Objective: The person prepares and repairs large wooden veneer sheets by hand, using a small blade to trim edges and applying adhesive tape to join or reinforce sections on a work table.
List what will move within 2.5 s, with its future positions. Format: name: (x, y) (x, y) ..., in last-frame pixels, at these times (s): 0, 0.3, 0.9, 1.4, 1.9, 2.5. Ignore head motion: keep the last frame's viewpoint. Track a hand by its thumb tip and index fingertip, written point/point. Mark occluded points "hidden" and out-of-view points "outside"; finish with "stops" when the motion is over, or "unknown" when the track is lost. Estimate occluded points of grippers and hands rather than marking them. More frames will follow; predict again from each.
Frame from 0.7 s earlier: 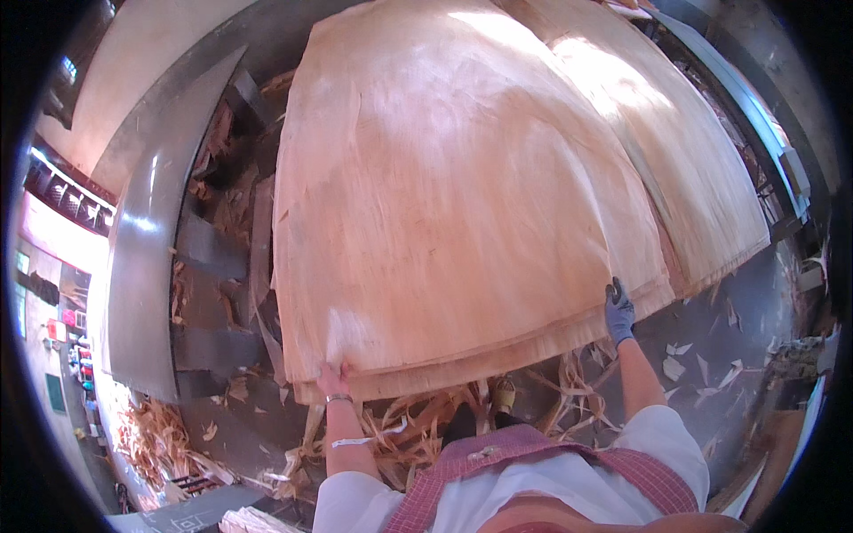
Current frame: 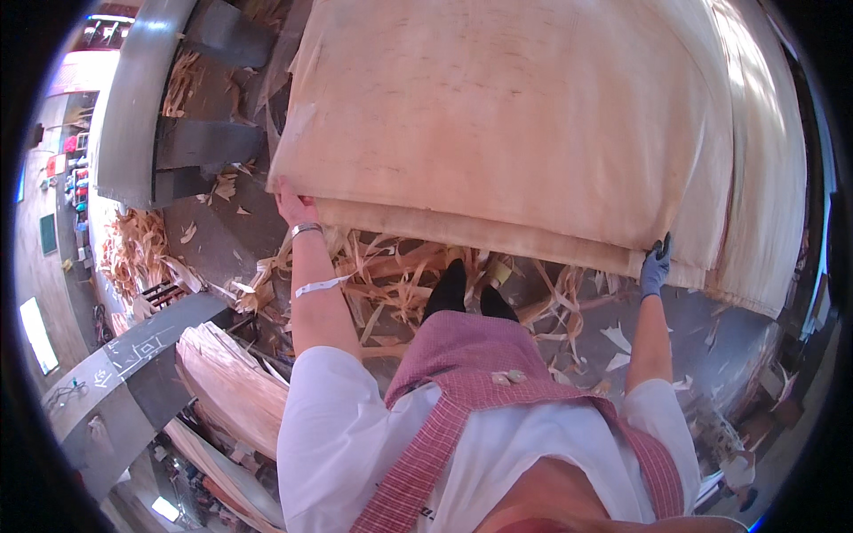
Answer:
large wooden veneer sheet: (500, 93) (491, 89) (499, 96) (519, 83) (560, 71) (588, 48)
narrow wooden strip: (674, 173) (679, 179) (673, 178) (667, 181) (668, 163) (662, 317)
left hand: (283, 175)/(285, 177) (286, 169)/(285, 173) (276, 179)/(285, 183) (300, 172)/(308, 184) (377, 177)/(350, 166) (460, 187)/(440, 143)
right hand: (660, 239)/(668, 232) (657, 238)/(666, 232) (642, 243)/(657, 237) (645, 238)/(655, 232) (639, 237)/(652, 230) (642, 349)/(641, 356)

